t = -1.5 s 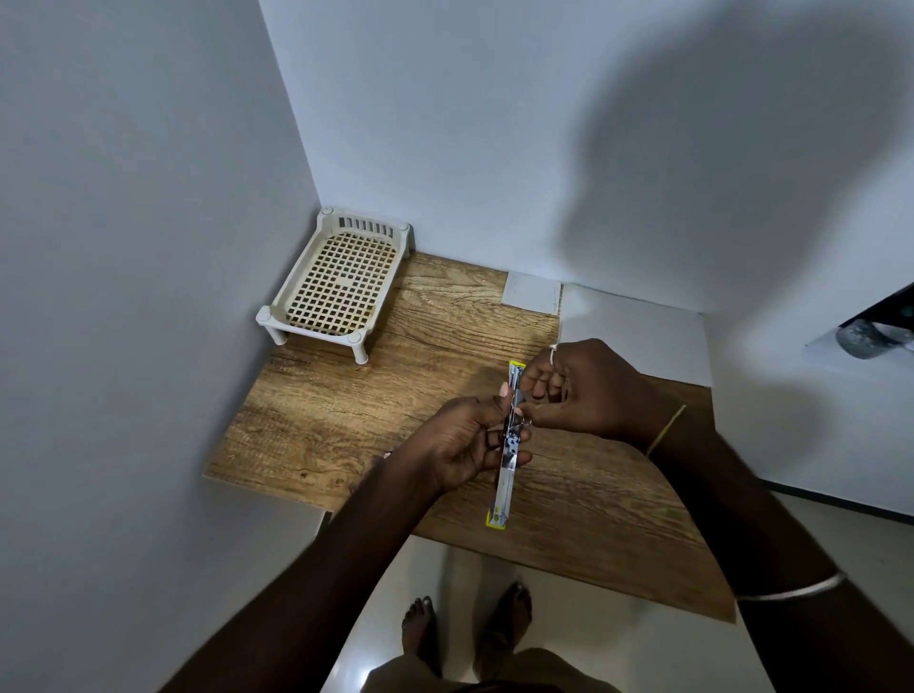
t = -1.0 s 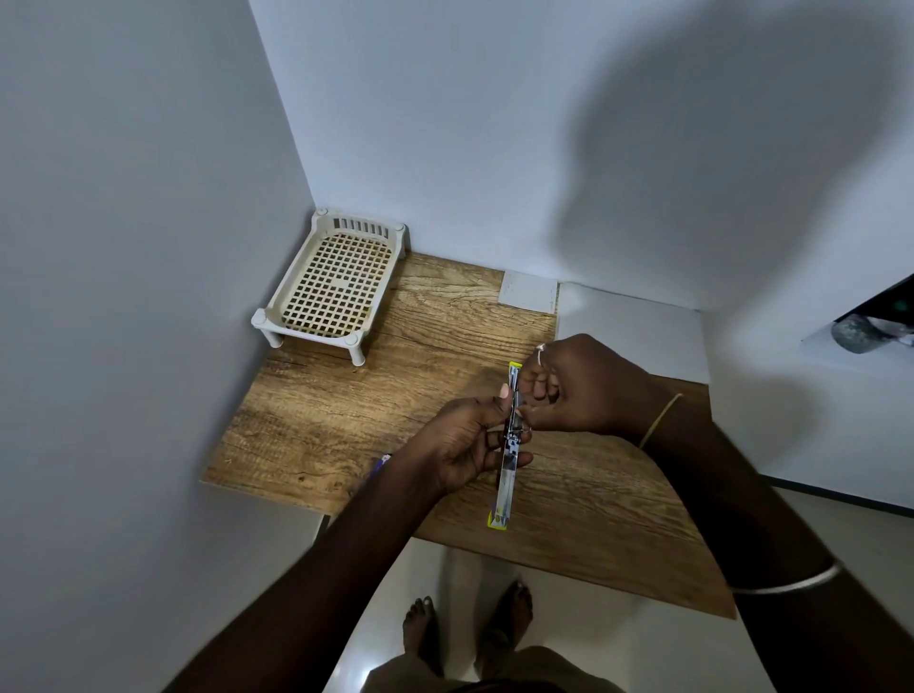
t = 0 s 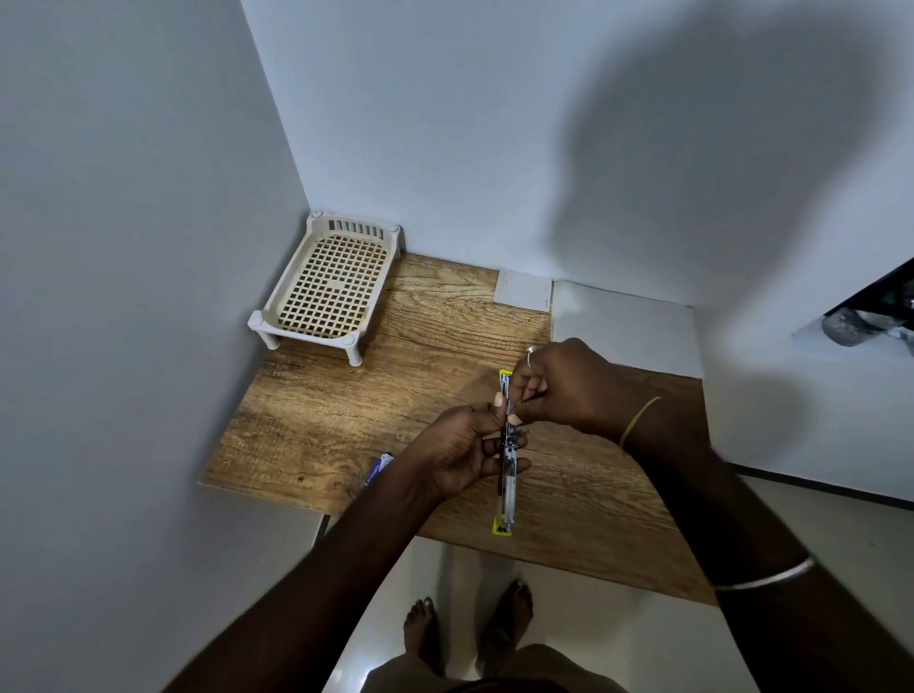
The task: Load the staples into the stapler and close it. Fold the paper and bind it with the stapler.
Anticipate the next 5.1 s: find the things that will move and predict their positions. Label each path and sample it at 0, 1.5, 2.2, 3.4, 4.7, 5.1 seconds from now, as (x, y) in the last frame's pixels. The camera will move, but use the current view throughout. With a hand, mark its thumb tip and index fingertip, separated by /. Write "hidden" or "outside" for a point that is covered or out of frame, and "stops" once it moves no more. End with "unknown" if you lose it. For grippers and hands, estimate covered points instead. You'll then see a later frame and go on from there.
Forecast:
silver stapler with yellow tips: (507, 451) (523, 471) (525, 478) (536, 417) (527, 446) (528, 450)
left hand: (513, 405)/(525, 416) (522, 419)/(546, 428) (530, 445)/(541, 442) (531, 417)/(548, 410) (512, 468)/(516, 428) (519, 457)/(507, 404)
right hand: (513, 423)/(512, 407) (517, 426)/(516, 413) (514, 441)/(523, 387) (538, 404)/(519, 394) (529, 450)/(522, 426) (531, 434)/(538, 399)

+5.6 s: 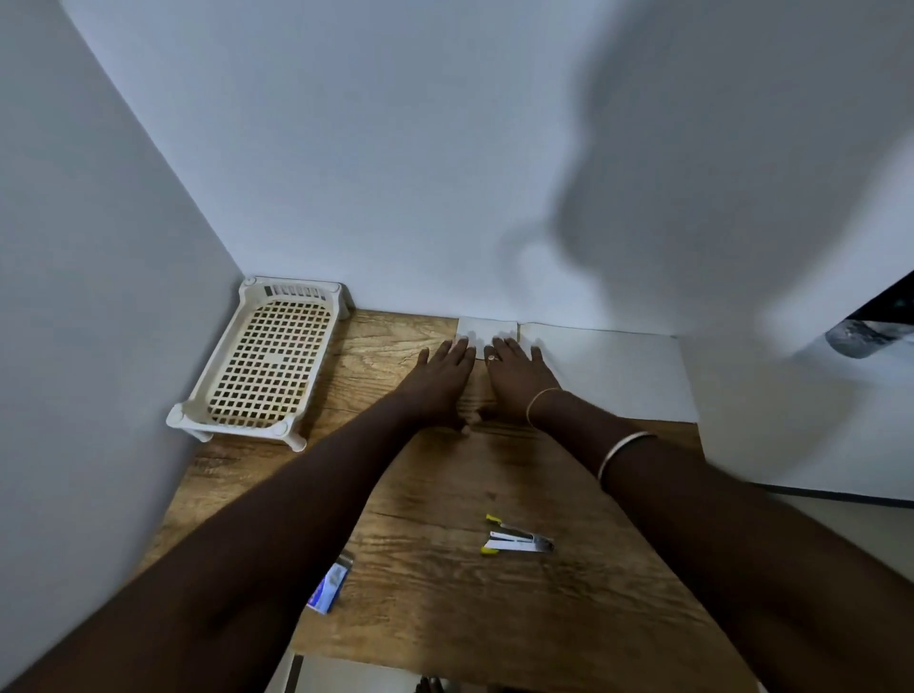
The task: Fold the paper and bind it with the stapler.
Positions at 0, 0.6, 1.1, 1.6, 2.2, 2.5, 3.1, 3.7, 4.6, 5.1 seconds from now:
silver stapler with yellow tips: (516, 540) (516, 540) (516, 540) (516, 540) (516, 540) (516, 540) (516, 540) (516, 540) (508, 543) (496, 504)
small folded white paper: (487, 337) (484, 355) (484, 415) (483, 415) (483, 416) (483, 423) (463, 428) (465, 440) (458, 447) (451, 438)
left hand: (467, 432)/(468, 343) (467, 448)/(473, 363) (470, 485)/(471, 427) (467, 472)/(470, 427) (462, 477)/(471, 431) (458, 473)/(468, 431) (479, 469)/(484, 439) (465, 458)/(456, 425) (450, 456)/(446, 440) (443, 447)/(440, 431)
right hand: (475, 413)/(489, 342) (463, 417)/(483, 364) (481, 461)/(481, 426) (495, 443)/(487, 439) (485, 446)/(483, 438) (484, 453)/(482, 446) (463, 426)/(463, 421) (511, 447)/(515, 439) (508, 556)/(504, 528) (495, 497)/(485, 491)

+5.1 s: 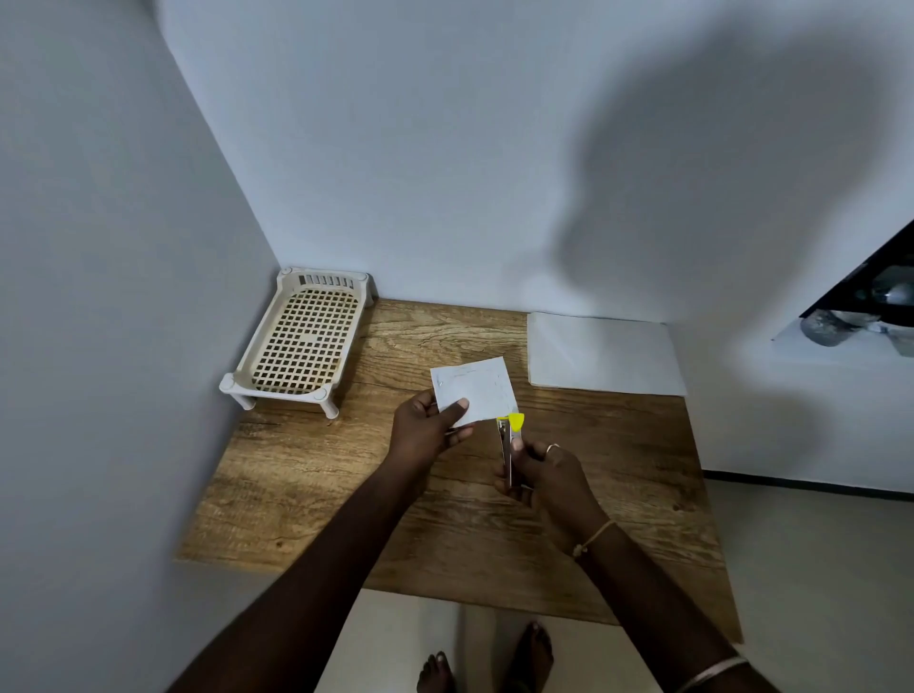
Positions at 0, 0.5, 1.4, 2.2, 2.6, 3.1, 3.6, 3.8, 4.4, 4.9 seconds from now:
silver stapler with yellow tips: (511, 449) (509, 446) (510, 449) (509, 444) (507, 447) (525, 460) (519, 483) (519, 485) (520, 479) (529, 465)
small folded white paper: (474, 391) (481, 398) (483, 400) (491, 398) (483, 396) (479, 399) (477, 405) (475, 406) (474, 427) (472, 434)
left hand: (465, 402)/(462, 391) (471, 407)/(469, 395) (512, 423)/(493, 401) (506, 411)/(502, 403) (487, 406)/(483, 402) (480, 407)/(477, 402) (480, 413)/(474, 407) (478, 415)/(473, 409) (471, 434)/(466, 425) (476, 451)/(465, 435)
right hand: (510, 442)/(501, 440) (506, 435)/(499, 434) (502, 440)/(498, 441) (506, 434)/(498, 434) (503, 436)/(498, 432) (518, 474)/(519, 451) (529, 495)/(520, 467) (529, 493)/(521, 467) (522, 470)/(508, 472) (536, 463)/(521, 462)

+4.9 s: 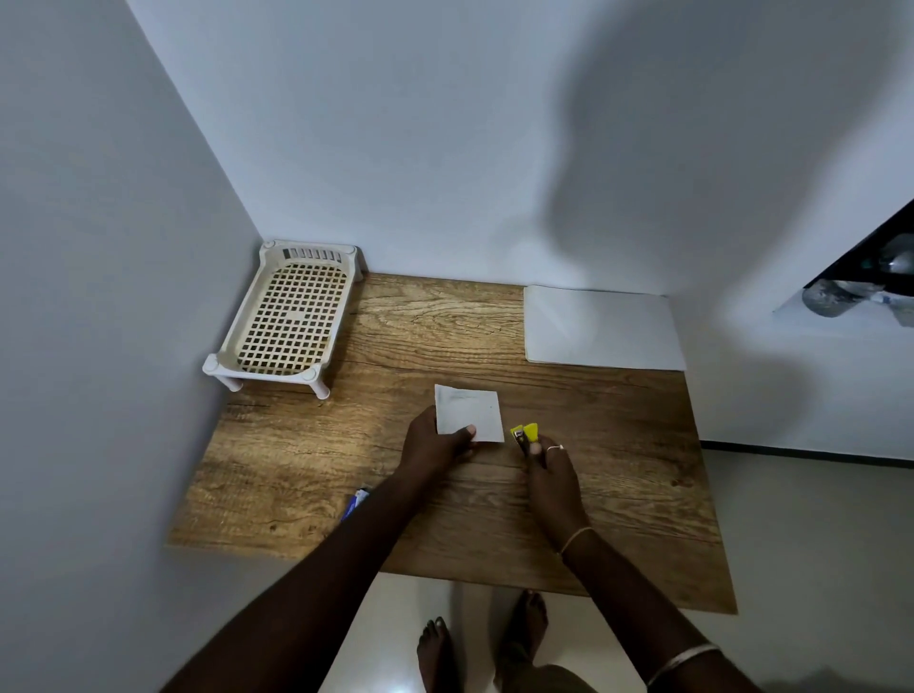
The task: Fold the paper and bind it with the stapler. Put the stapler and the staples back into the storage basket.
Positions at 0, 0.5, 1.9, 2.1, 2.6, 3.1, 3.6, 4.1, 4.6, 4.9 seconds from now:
silver stapler with yellow tips: (527, 444) (511, 475) (521, 478) (521, 478) (521, 478) (521, 478) (521, 478) (514, 478) (510, 474) (467, 472)
small folded white paper: (468, 414) (472, 420) (478, 365) (480, 348) (490, 299) stops
left hand: (472, 431)/(460, 415) (474, 434)/(450, 406) (473, 408)/(472, 375) (474, 389)/(473, 356) (481, 344)/(482, 308) (487, 336)/(486, 303) (485, 395)/(485, 365) (497, 487)/(499, 433) (493, 485)/(499, 433) (450, 484)/(454, 434)
right hand: (534, 443)/(518, 442) (522, 492)/(516, 458) (486, 398)/(485, 373) (480, 388)/(486, 356) (486, 330)/(493, 309) (492, 326)/(497, 304) (518, 385)/(518, 358) (527, 497)/(526, 458) (528, 489)/(521, 455) (486, 488)/(478, 452)

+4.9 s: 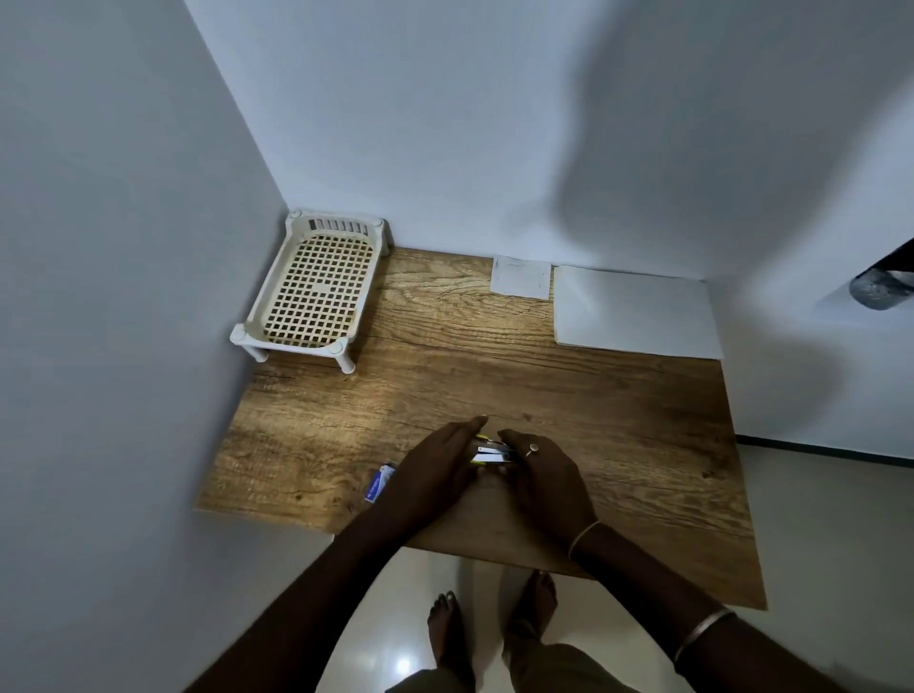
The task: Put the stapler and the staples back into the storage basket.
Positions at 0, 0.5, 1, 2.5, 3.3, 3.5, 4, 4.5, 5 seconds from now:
silver stapler with yellow tips: (493, 453) (377, 472) (380, 486) (407, 439) (362, 323) (339, 294) (329, 257) (313, 296) (321, 263)
small blue staple box: (380, 483) (380, 483) (381, 500) (416, 445) (368, 337) (344, 306) (333, 271) (316, 310) (319, 301)
left hand: (476, 464)/(481, 415) (354, 488)/(356, 435) (376, 509)/(370, 470) (412, 457)/(387, 396) (347, 345)/(341, 275) (327, 311)/(321, 246) (319, 269)/(331, 215) (305, 306)/(321, 257) (304, 277)/(316, 258)
right hand: (512, 470)/(505, 433) (383, 477)/(373, 441) (379, 495)/(364, 458) (424, 424)/(428, 386) (389, 335)/(382, 323) (352, 311)/(353, 288) (346, 267)/(343, 261) (318, 298)/(329, 293) (326, 265)/(336, 262)

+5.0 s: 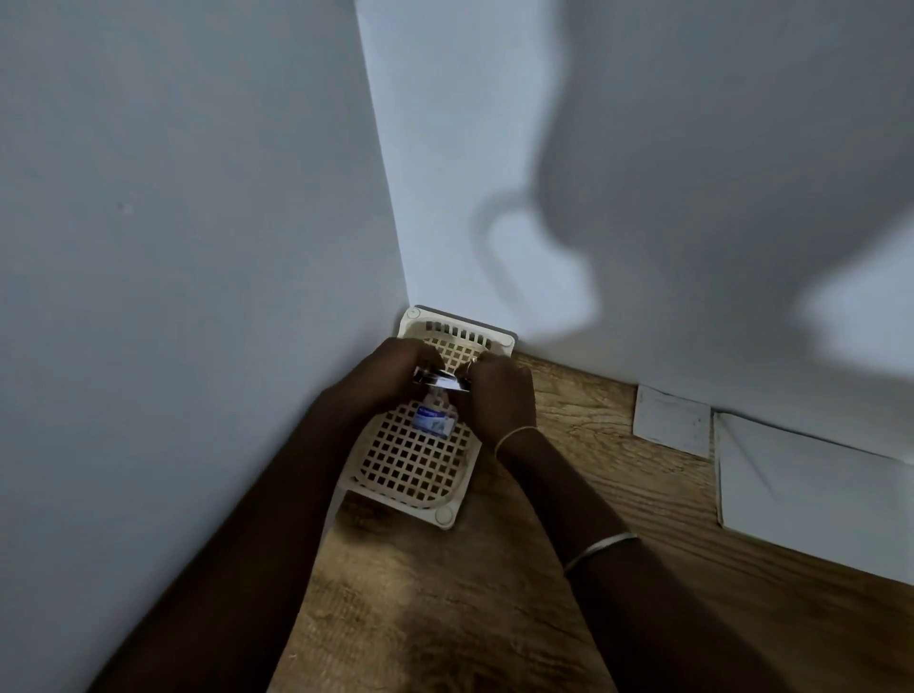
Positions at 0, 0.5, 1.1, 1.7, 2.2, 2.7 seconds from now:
left hand: (422, 394)/(438, 370) (441, 395)/(453, 363) (417, 420)/(414, 409) (413, 415)/(415, 402) stops
right hand: (453, 387)/(462, 381) (462, 388)/(472, 376) (451, 433)/(458, 419) (451, 425)/(454, 419) (455, 441)/(451, 417) (451, 429)/(447, 407)

